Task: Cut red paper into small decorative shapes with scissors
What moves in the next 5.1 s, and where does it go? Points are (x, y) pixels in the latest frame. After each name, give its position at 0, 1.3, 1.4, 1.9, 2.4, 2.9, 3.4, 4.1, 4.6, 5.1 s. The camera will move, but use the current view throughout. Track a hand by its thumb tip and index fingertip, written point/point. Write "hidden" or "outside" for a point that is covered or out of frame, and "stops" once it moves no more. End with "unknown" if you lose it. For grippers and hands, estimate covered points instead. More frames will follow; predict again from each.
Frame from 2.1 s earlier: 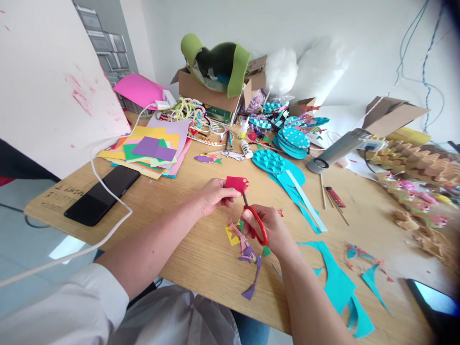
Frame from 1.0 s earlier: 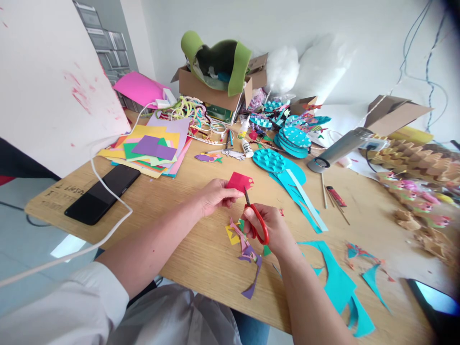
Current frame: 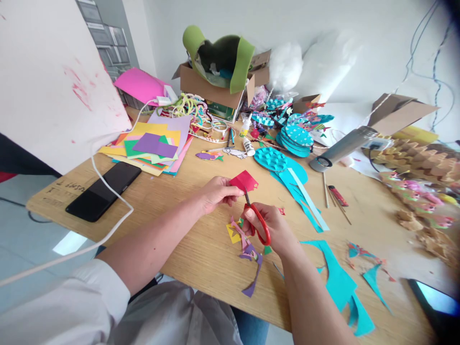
piece of red paper: (244, 181) (244, 180) (245, 180) (248, 181) (248, 182) (252, 183) (255, 187) (257, 190) (255, 195) (254, 196)

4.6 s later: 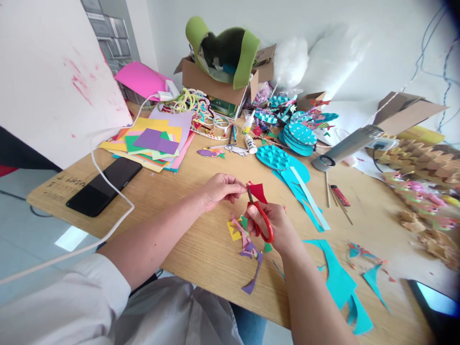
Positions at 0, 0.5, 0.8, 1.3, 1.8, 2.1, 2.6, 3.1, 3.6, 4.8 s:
piece of red paper: (257, 193) (256, 194) (255, 195) (255, 195) (255, 195) (255, 195) (254, 195) (254, 196) (256, 195) (248, 187)
left hand: (248, 191)/(245, 191) (246, 190)/(245, 191) (247, 191)/(244, 191) (247, 190)/(244, 191) (248, 190)/(246, 191) (247, 190)/(245, 191) (247, 189)/(244, 191) (247, 189)/(244, 190) (248, 190)/(245, 190) (241, 181)/(241, 180)
right hand: (244, 208)/(249, 224) (244, 208)/(248, 223) (244, 207)/(249, 223) (246, 206)/(249, 225) (244, 208)/(249, 223) (242, 209)/(248, 223) (241, 210)/(248, 223) (242, 210)/(249, 224) (243, 208)/(251, 225) (233, 217)/(248, 224)

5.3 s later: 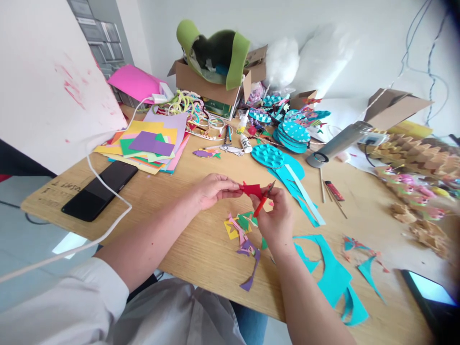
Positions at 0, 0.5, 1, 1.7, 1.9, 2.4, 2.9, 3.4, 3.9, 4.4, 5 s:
red-handled scissors: (263, 200) (271, 199) (262, 197) (271, 196) (267, 196) (269, 195) (267, 195) (256, 199) (263, 198) (253, 208) (252, 209)
piece of red paper: (252, 191) (259, 189) (246, 195) (244, 195) (244, 199) (242, 198) (243, 183) (236, 191) (236, 187) stops
left hand: (241, 187)/(240, 187) (219, 188)/(220, 192) (240, 182)/(243, 179) (247, 205)/(247, 199) (249, 203)/(247, 199) (244, 201)/(242, 195) (244, 191)/(240, 187) (247, 197)/(243, 195) (244, 189)/(240, 186) (242, 183)/(239, 180) (244, 186)/(242, 184)
right hand: (254, 195)/(261, 193) (259, 195)/(267, 191) (248, 199)/(255, 194) (253, 194)/(261, 192) (248, 197)/(258, 193) (250, 196)/(259, 193) (249, 195)/(260, 191) (239, 203)/(248, 198) (247, 196)/(252, 197) (239, 202)/(243, 213) (236, 202)/(243, 212)

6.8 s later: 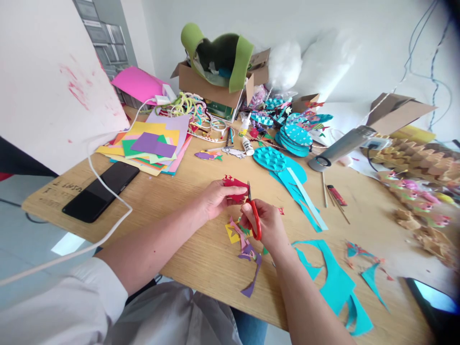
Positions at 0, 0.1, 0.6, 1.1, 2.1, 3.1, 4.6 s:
piece of red paper: (236, 190) (236, 190) (234, 188) (233, 185) (235, 182) (238, 181) (244, 181)

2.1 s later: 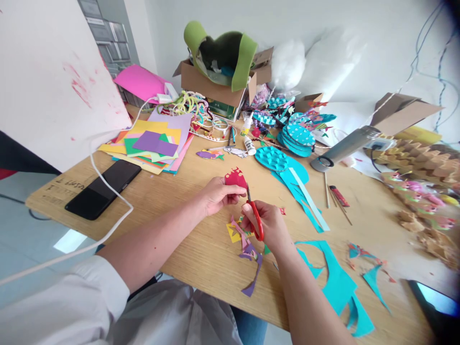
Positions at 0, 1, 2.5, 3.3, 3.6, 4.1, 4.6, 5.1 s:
piece of red paper: (236, 181) (240, 180) (245, 180) (250, 182) (250, 182) (257, 185) (258, 187) (259, 190)

